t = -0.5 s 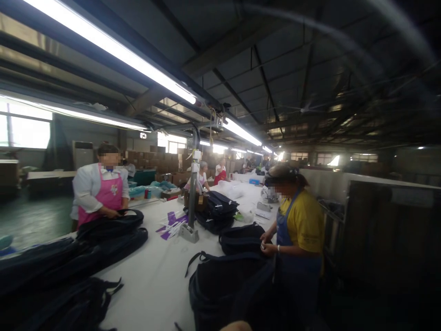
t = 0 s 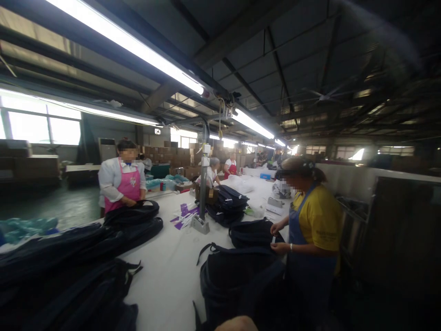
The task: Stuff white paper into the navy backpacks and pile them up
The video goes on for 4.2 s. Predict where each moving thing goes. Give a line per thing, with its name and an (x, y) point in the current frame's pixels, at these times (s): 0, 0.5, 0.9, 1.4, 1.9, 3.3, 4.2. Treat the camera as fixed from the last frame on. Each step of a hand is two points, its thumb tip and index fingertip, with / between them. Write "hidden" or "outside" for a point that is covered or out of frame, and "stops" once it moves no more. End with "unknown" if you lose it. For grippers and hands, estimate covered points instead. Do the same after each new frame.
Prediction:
navy backpack: hidden outside outside outside (173, 328) outside outside

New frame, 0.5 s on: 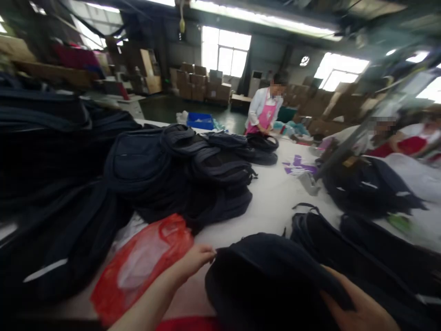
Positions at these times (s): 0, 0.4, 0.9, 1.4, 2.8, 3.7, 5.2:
navy backpack: (269, 280) (267, 273) (278, 243) (299, 230) (275, 261) (272, 235) (263, 230)
left hand: (220, 257)/(211, 266) (247, 270)/(238, 288) (264, 194)/(256, 204) (283, 210)/(283, 220) (272, 224)/(274, 231) (231, 260)/(234, 261) (233, 242)/(242, 247)
right hand: (324, 287)/(321, 268) (294, 261)/(297, 250) (310, 239)/(306, 250) (314, 239)/(310, 239) unknown

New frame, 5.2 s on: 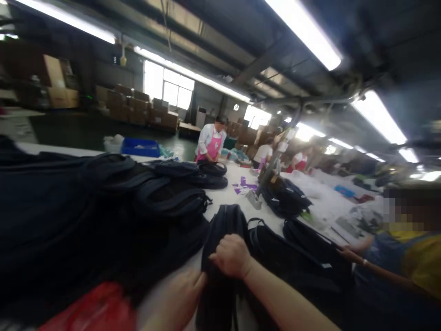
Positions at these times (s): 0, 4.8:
navy backpack: (224, 257) (281, 271)
left hand: (196, 286)/(206, 287) (208, 306)/(204, 306)
right hand: (211, 255)/(222, 257) (234, 313)/(235, 281)

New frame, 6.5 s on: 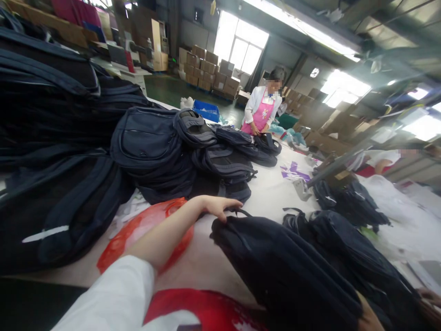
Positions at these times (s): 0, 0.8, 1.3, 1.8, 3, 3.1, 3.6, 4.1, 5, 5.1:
navy backpack: (286, 274) (257, 265) (242, 257) (252, 243) (241, 223) (239, 224) (231, 241) (234, 243) (269, 260) (270, 258)
left hand: (227, 224)/(242, 210) (264, 243)/(252, 251) (249, 247)/(242, 249) (236, 196)/(235, 187) (250, 192)/(248, 192) (253, 190)/(250, 192) (253, 210)/(250, 209) (255, 219)/(250, 217) (282, 252)/(279, 252) (287, 256)/(284, 257)
right hand: (326, 279)/(325, 273) (350, 249)/(354, 245) (310, 248)/(325, 227) (308, 233)/(304, 236) (255, 261)/(254, 243) (254, 257)/(253, 243) (255, 249)/(249, 241) (259, 245)/(254, 244) (324, 213)/(320, 215) (323, 216)/(321, 218)

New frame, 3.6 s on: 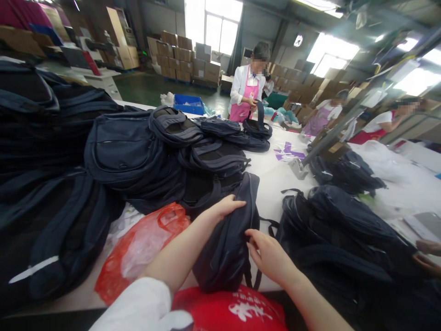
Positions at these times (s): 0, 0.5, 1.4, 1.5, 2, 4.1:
navy backpack: (227, 239) (231, 240) (267, 251) (268, 250) (264, 240) (246, 220)
left hand: (246, 203)/(243, 203) (249, 211)/(245, 209) (278, 243)/(275, 243) (282, 248)/(280, 248) (265, 228)/(263, 230) (81, 222)/(99, 224)
right hand: (251, 244)/(245, 236) (256, 238)/(251, 238) (318, 193)/(314, 196) (318, 196)/(315, 198) (304, 213)/(318, 200) (255, 234)/(257, 228)

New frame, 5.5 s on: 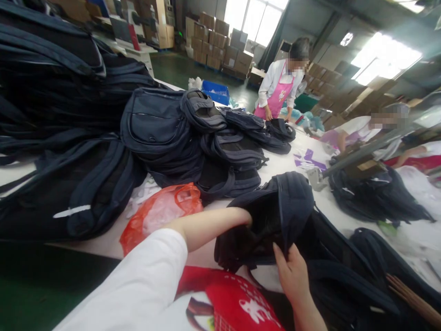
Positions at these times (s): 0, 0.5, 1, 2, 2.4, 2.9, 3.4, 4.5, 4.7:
navy backpack: (269, 221) (268, 223) (281, 227) (285, 223) (282, 225) (296, 230) (299, 242) (290, 242) (296, 242)
right hand: (276, 244)/(274, 236) (275, 249)/(273, 239) (302, 244)/(302, 242) (317, 242)/(316, 238) (313, 243)/(311, 238) (332, 239)/(330, 235) (338, 253)/(336, 249) (323, 255)/(319, 249) (327, 254)/(323, 248)

